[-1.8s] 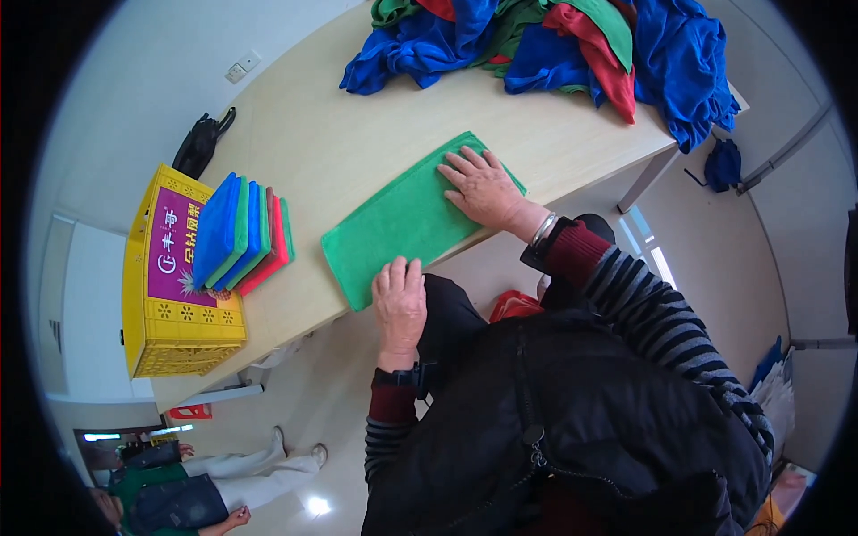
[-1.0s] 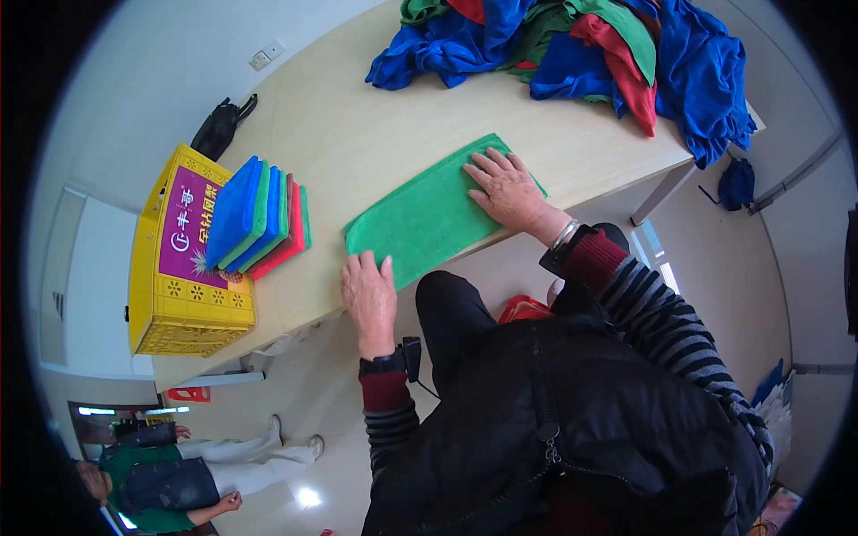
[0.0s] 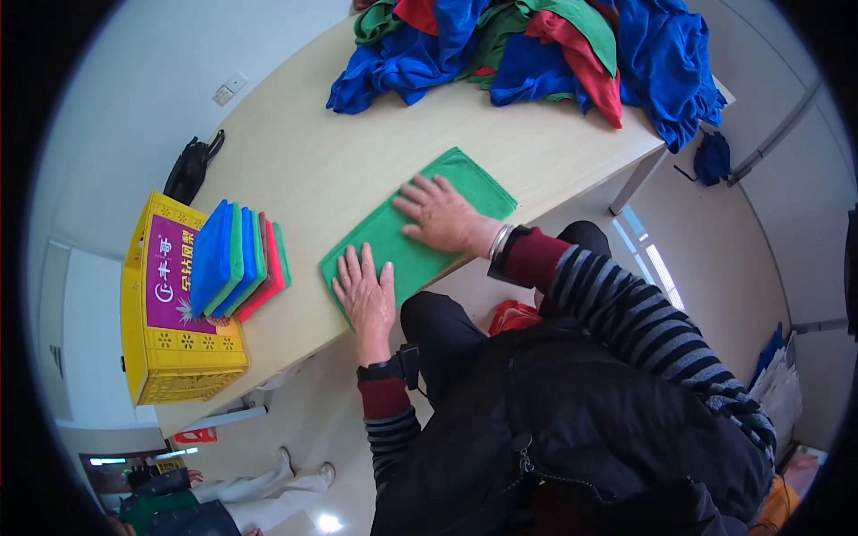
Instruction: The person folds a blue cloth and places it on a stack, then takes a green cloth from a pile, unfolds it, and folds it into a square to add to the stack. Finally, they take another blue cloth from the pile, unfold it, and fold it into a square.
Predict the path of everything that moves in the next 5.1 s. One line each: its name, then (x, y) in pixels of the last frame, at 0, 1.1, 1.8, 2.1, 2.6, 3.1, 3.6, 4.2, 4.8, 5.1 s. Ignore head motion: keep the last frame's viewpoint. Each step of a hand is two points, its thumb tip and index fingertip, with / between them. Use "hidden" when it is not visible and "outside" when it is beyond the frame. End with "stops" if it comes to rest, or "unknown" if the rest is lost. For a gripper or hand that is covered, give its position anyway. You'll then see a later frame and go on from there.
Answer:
green cloth: (418, 230) (407, 239) (392, 240) (409, 217) (444, 208) (438, 210) (438, 213) (422, 221) (429, 212) (420, 210)
left hand: (388, 265)/(362, 245) (348, 294)/(327, 298) (319, 262)/(283, 238) (360, 200)/(323, 168) (453, 171)/(425, 147) (423, 236)/(410, 209) (441, 245)/(410, 209) (413, 251)/(387, 225) (425, 240)/(406, 217) (439, 253)/(429, 236)
right hand: (408, 231)/(401, 198) (459, 209)/(454, 175) (394, 244)/(384, 215) (402, 257)/(392, 231) (445, 297)/(435, 275) (454, 299)/(435, 272) (408, 222)/(401, 195) (433, 201)/(425, 169) (436, 204)/(426, 180) (416, 210)/(405, 183)

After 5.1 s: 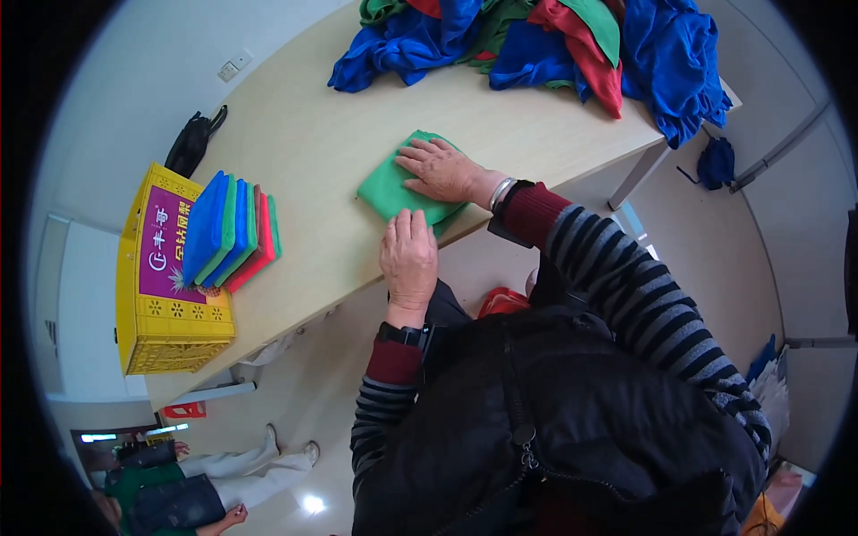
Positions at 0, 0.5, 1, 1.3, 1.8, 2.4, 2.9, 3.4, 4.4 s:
green cloth: (410, 185) (409, 181) (414, 190) (410, 197) (410, 197) (414, 197) (417, 197) stops
left hand: (427, 228)/(417, 211) (406, 236)/(402, 224) (363, 214)/(358, 201) (366, 192)/(361, 193) (367, 189)/(364, 185) (344, 207)/(332, 197) (436, 226)/(394, 193) (440, 230)/(396, 194) (434, 241)/(395, 206)

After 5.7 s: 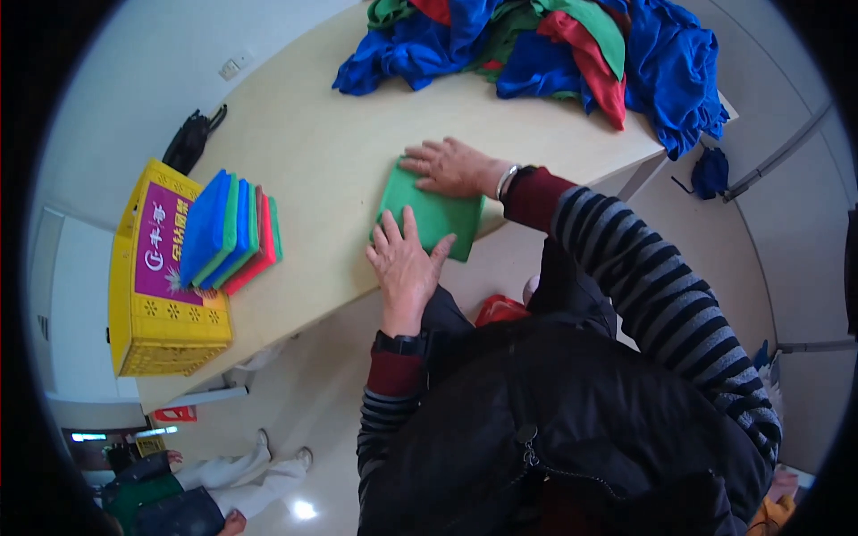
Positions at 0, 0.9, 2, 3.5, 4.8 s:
green cloth: (429, 210) (425, 200) (422, 209) (199, 210) (195, 214)
large blue cloth with white tag: (469, 19) (469, 19) (469, 19) (469, 19) outside
left hand: (451, 239)/(401, 208) (414, 220)/(398, 195) (434, 250)/(413, 242) (170, 235)/(176, 230) (439, 47)/(428, 49)
right hand: (419, 188)/(405, 162) (411, 214)/(406, 181) (435, 181)/(427, 153) (460, 215)/(452, 188) (496, 186)/(501, 158)

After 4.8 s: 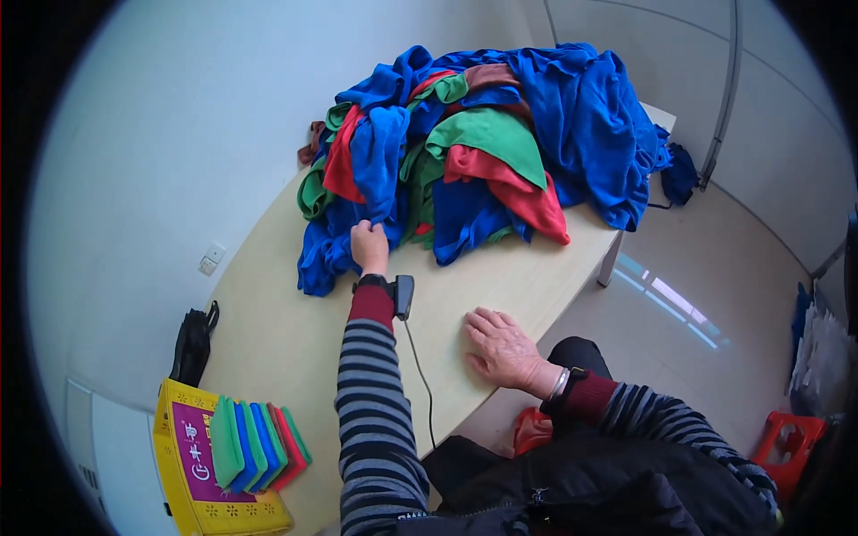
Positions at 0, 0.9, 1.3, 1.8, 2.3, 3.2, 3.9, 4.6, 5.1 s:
large blue cloth with white tag: (379, 161) (332, 365) (385, 412) (341, 300) (605, 173) (535, 131) (549, 133) stops
square blue cloth: (338, 239) (338, 239) (338, 239) (338, 239) (338, 239) (338, 239) (383, 272) (418, 361) (378, 362)
left hand: (380, 219)/(371, 224) (261, 446)/(240, 442) (475, 501)/(480, 487) (356, 414)/(357, 409) (408, 391)/(411, 393) (416, 398)/(415, 400) (403, 305)/(393, 306) (501, 430)/(497, 423) (313, 422)/(308, 418)
right hand: (473, 357)/(469, 328) (470, 349)/(464, 325) (378, 360)/(383, 360) (276, 140)/(251, 140) unknown

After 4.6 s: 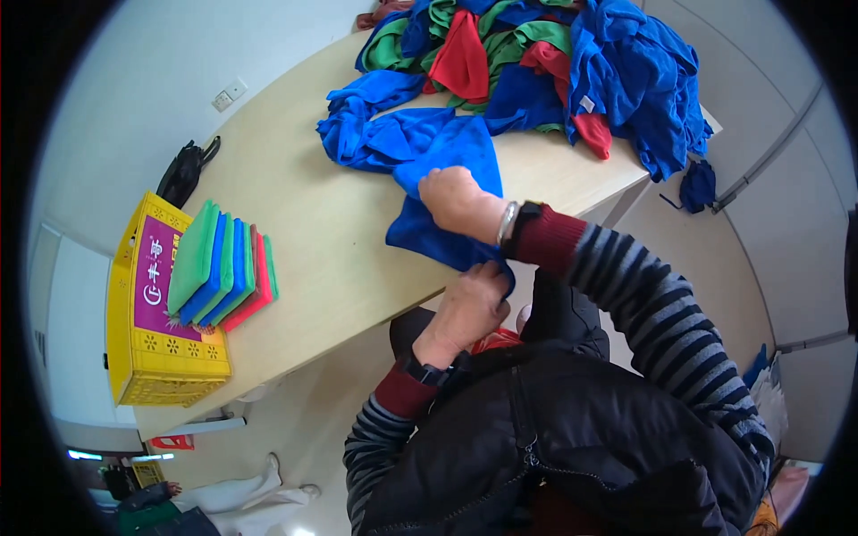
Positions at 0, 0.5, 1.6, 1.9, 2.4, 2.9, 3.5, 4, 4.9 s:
square blue cloth: (449, 194) (394, 195) (382, 222) (371, 209) (362, 211) (365, 228) (379, 237) (407, 231) (392, 223)
crumpled blue cloth: (365, 123) (365, 123) (365, 123) (363, 101) (399, 55) (407, 72) stops
left hand: (500, 300)/(499, 290) (311, 230)/(307, 225) (340, 312)/(334, 306) (343, 317)/(338, 310) (340, 321)/(333, 314) (330, 323)/(327, 317) (376, 326)/(366, 305) (338, 332)/(334, 315) (336, 276)/(321, 250)
right hand: (438, 211)/(438, 194) (456, 91)/(443, 87) (369, 130)/(378, 105) (369, 136)/(379, 128) (409, 5)/outside (433, 287)/(413, 249) (469, 294)/(441, 259) (486, 296)/(476, 259) (459, 162)/(460, 155)

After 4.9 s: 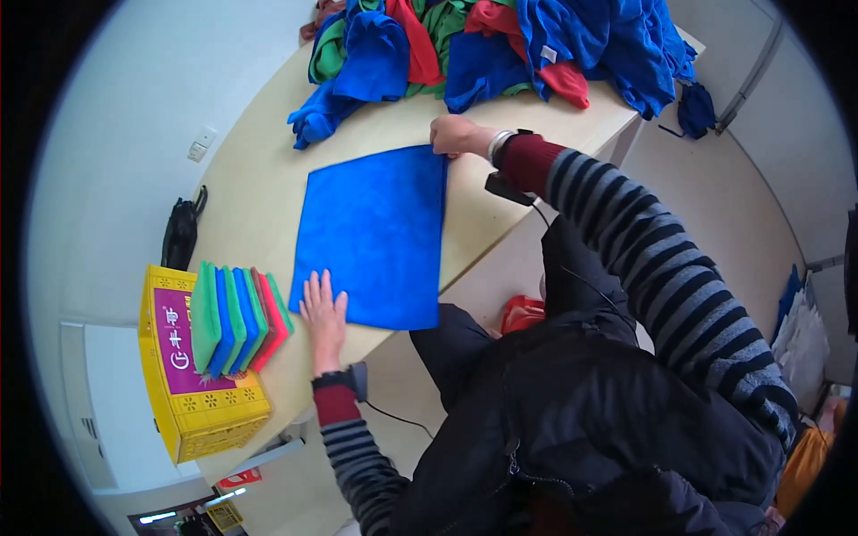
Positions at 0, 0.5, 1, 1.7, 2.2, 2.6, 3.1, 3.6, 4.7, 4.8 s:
square blue cloth: (375, 234) (384, 232) (387, 233) (394, 236) (392, 233) (390, 234) (394, 231) (394, 229) (393, 224) (385, 228)
left hand: (343, 294)/(322, 272) (435, 296)/(425, 268) (431, 310)/(421, 299) (425, 310)/(422, 306) (408, 314)/(404, 306) (354, 281)/(332, 262) (350, 267)/(324, 254) (352, 272)/(324, 258) (401, 280)/(377, 256) (390, 280)/(368, 254)
right hand: (435, 149)/(436, 141) (468, 161)/(463, 155) (423, 259)/(415, 240) (460, 222)/(448, 189) (414, 281)/(397, 250) (443, 226)/(431, 189) (368, 228)/(356, 198) (329, 230)/(321, 206) (452, 206)/(441, 175) (459, 202)/(449, 171)

